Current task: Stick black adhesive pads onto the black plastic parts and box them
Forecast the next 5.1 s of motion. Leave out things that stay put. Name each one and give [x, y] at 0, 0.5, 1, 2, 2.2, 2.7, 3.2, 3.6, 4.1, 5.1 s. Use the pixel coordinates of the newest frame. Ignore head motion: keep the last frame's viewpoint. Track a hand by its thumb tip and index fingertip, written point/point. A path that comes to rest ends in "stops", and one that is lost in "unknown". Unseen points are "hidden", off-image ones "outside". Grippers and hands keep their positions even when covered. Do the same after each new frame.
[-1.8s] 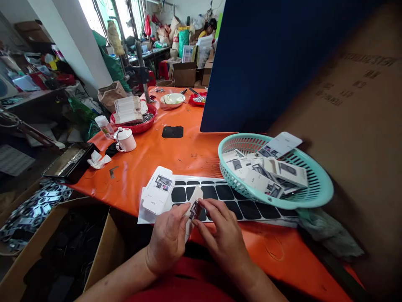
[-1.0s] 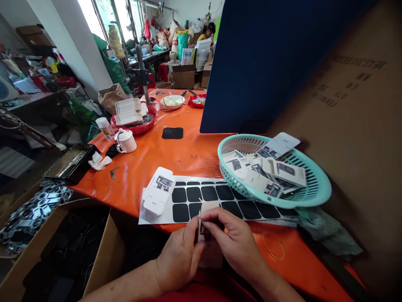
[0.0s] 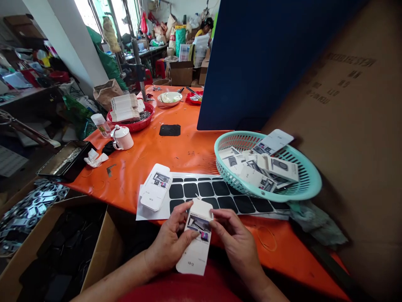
white printed cardboard box: [197, 237] [195, 253] [196, 254] [270, 166] [251, 154] stops
white printed cardboard box: [156, 187] [156, 187] [156, 187] [154, 186] [157, 188] [190, 203] [189, 221] [190, 223] [195, 222] [195, 234]
left hand: [197, 232]/[193, 207] [192, 226]/[193, 217] [199, 223]/[196, 231] [147, 184]/[143, 176] [150, 186]/[149, 178] [181, 215]/[186, 200] [180, 211]/[180, 204] [180, 216]/[184, 208] [194, 229]/[191, 206] [191, 223]/[191, 207]
right hand: [210, 220]/[209, 214] [206, 229]/[202, 223] [203, 227]/[203, 233] [272, 178]/[300, 162] [236, 195]/[236, 184] [196, 218]/[193, 209] [207, 200]/[201, 196] [201, 207]/[197, 209] [199, 214]/[197, 219] [210, 223]/[208, 212]

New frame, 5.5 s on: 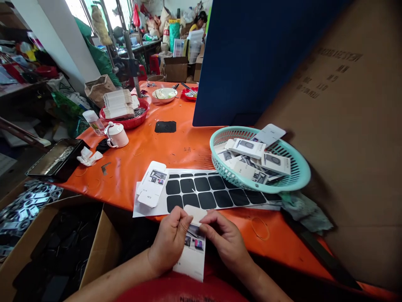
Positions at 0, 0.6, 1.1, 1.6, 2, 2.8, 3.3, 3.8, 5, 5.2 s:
white printed cardboard box: [192, 243] [191, 250] [190, 251] [276, 165] stops
white printed cardboard box: [153, 184] [153, 184] [153, 184] [151, 181] [182, 193] [189, 218] [189, 223] [190, 238] [241, 166] [242, 144]
left hand: [190, 215]/[188, 221] [193, 217]/[190, 224] [188, 231]/[189, 214] [144, 180]/[139, 168] [172, 206]/[174, 193] [182, 216]/[188, 205] [186, 216]/[186, 198] [189, 221]/[187, 218] [159, 190]/[141, 171] [144, 186]/[135, 174]
right hand: [199, 222]/[201, 224] [198, 225]/[198, 227] [205, 229]/[202, 226] unknown

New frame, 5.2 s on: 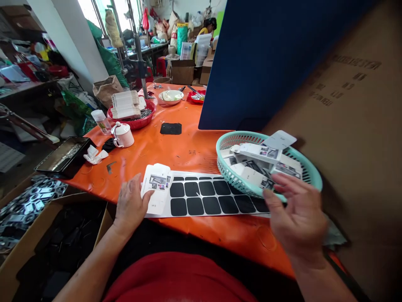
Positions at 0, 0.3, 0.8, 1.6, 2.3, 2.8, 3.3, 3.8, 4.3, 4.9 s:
white printed cardboard box: [156, 188] [184, 205] [201, 216] [192, 252] [193, 259] [190, 263] [220, 208] [246, 160] stops
white printed cardboard box: hidden [159, 186] [159, 186] [159, 186] [159, 186] [159, 186] [155, 184] [187, 214] [198, 219] [195, 220]
left hand: [149, 188]/[140, 175] [173, 206]/[174, 192] [188, 224]/[196, 215] [196, 228]/[190, 225] [196, 222]/[191, 226] [186, 231]/[190, 235] [147, 185]/[141, 174] [176, 214]/[182, 206] [184, 223]/[193, 213] [192, 230]/[190, 211]
right hand: [264, 188]/[274, 174] [202, 212]/[199, 195] [201, 218]/[206, 223] [204, 233]/[201, 238] [201, 231]/[199, 228] [197, 250]/[191, 241] unknown

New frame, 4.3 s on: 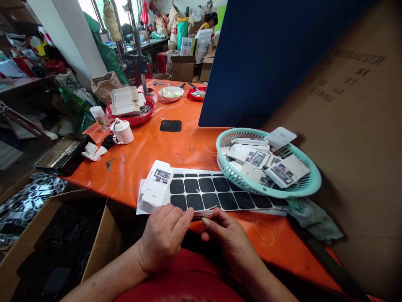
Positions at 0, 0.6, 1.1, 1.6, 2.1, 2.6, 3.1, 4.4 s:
white printed cardboard box: [199, 215] [195, 215] [193, 222] [191, 247] [191, 254] [190, 252] [189, 255] [268, 149]
left hand: [184, 219]/[193, 209] [192, 225]/[190, 207] [189, 217]/[189, 200] [191, 223]/[189, 224] [193, 226]/[191, 229] [196, 225]/[190, 228] [193, 229]/[191, 232] [149, 183]/[140, 169]
right hand: [202, 218]/[203, 219] [197, 216]/[198, 217] [207, 210]/[206, 203] [202, 226]/[203, 235] [201, 232]/[198, 232] [198, 229]/[198, 235] [199, 235]/[196, 238] unknown

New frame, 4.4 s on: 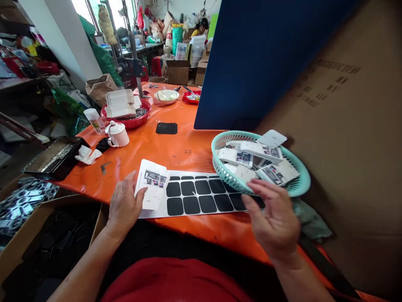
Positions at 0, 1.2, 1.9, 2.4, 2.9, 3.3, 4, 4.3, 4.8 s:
white printed cardboard box: [151, 184] [191, 225] [188, 248] [192, 261] [192, 262] [204, 222] [240, 141] stops
white printed cardboard box: hidden [154, 187] [154, 187] [154, 187] [154, 187] [154, 187] [187, 215] [197, 219] [195, 225]
left hand: [145, 187]/[136, 173] [186, 229]/[188, 206] [190, 228]/[183, 230] [191, 236]/[190, 232] [193, 235]/[197, 236] [175, 212]/[168, 189] [180, 217]/[185, 207] [182, 222]/[189, 214] [192, 234]/[196, 219]

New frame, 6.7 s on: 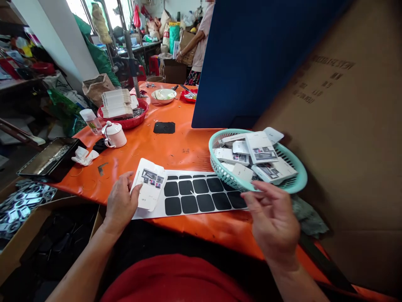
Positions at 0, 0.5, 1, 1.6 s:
white printed cardboard box: [149, 184] [190, 217] [192, 222] [186, 251]
left hand: [141, 184]/[134, 174] [175, 218]/[182, 211] [190, 234]/[193, 213] [191, 226]/[184, 227]
right hand: [247, 195]/[252, 184] [196, 217]/[199, 216] [194, 223]/[196, 227] [198, 230]/[196, 239]

